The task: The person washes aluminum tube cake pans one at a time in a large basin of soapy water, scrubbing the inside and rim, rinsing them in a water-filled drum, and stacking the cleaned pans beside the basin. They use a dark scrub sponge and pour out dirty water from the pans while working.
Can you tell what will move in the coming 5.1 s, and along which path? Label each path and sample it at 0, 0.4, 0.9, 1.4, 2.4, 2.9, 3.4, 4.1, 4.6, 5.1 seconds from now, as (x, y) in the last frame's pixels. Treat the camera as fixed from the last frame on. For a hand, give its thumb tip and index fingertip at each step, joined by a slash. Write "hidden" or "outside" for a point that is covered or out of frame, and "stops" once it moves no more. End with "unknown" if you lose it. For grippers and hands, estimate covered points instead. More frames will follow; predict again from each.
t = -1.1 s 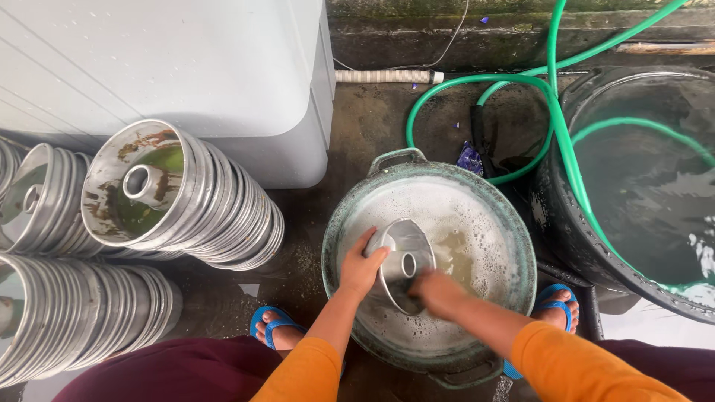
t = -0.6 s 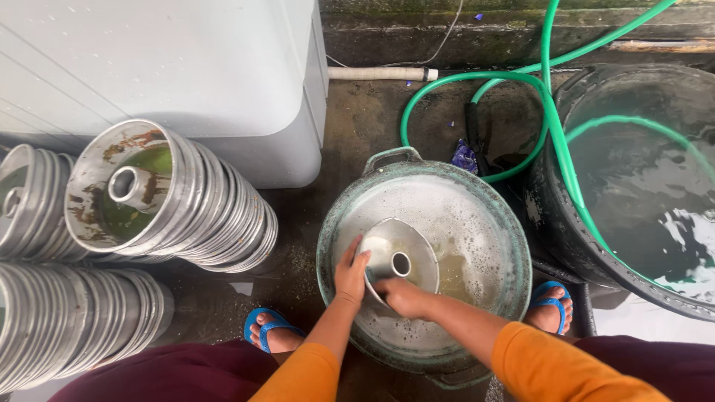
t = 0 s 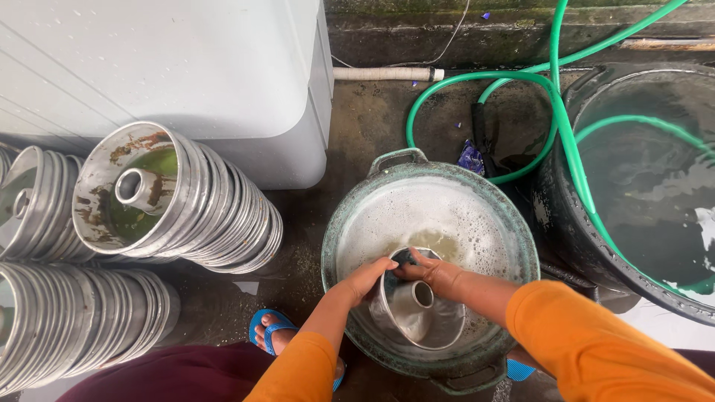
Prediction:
aluminum tube cake pan: (422, 297) (407, 278) (409, 275) (391, 281) (417, 288) (406, 253) (395, 244) (403, 239) (404, 232) (394, 223)
dark teal scrub sponge: (404, 258) (398, 256) (389, 255) (380, 253) (414, 263) (407, 268) (400, 274) (411, 200) (415, 194) (363, 249)
left hand: (393, 261)/(398, 261) (391, 263)/(384, 242) (385, 262)/(370, 247) (388, 259)/(360, 242) (394, 269)/(391, 248) (408, 276)/(393, 236) (393, 248)/(374, 207) (397, 234)/(378, 196) (399, 235)/(381, 187) (358, 223)/(345, 191)
right hand: (424, 285)/(396, 277) (405, 315)/(397, 307) (384, 294)/(374, 287) (388, 288)/(374, 278) (425, 311)/(413, 287) (415, 240)/(402, 233) (422, 272)/(413, 269) (418, 223)/(408, 211) (419, 215)/(406, 201) (367, 251)/(361, 249)

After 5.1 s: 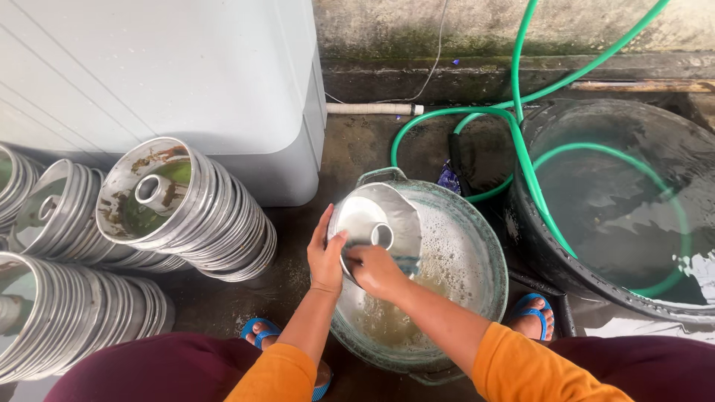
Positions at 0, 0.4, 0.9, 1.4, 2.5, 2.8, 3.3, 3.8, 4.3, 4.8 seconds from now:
aluminum tube cake pan: (378, 236) (379, 232) (409, 278) (395, 255) (462, 183) (608, 169) hidden hidden hidden hidden
dark teal scrub sponge: (350, 260) (347, 250) (385, 237) hidden (538, 179) (618, 202) (413, 203) (233, 151) (211, 109) (255, 153)
aluminum tube cake pan with green residue: (150, 191) (150, 191) (150, 191) (150, 191) (150, 191) (150, 191) (150, 191) (152, 191) (110, 164) (60, 177)
left hand: (344, 234)/(334, 207) (337, 233)/(336, 208) (364, 240)/(372, 234) (382, 254)/(365, 217) (327, 209)/(333, 207) (269, 174)/(259, 160) (126, 213)/(125, 222) (144, 214)/(138, 220) (111, 191)/(120, 193) (24, 193)/(45, 181)
right hand: (353, 261)/(348, 260) (351, 252)/(348, 244) (414, 252)/(393, 244) (374, 269)/(367, 268) (527, 172)/(511, 171) (641, 173)/(636, 175) (408, 192)/(410, 190) (218, 167)/(237, 156) (200, 130)/(209, 130) (239, 151)/(247, 151)

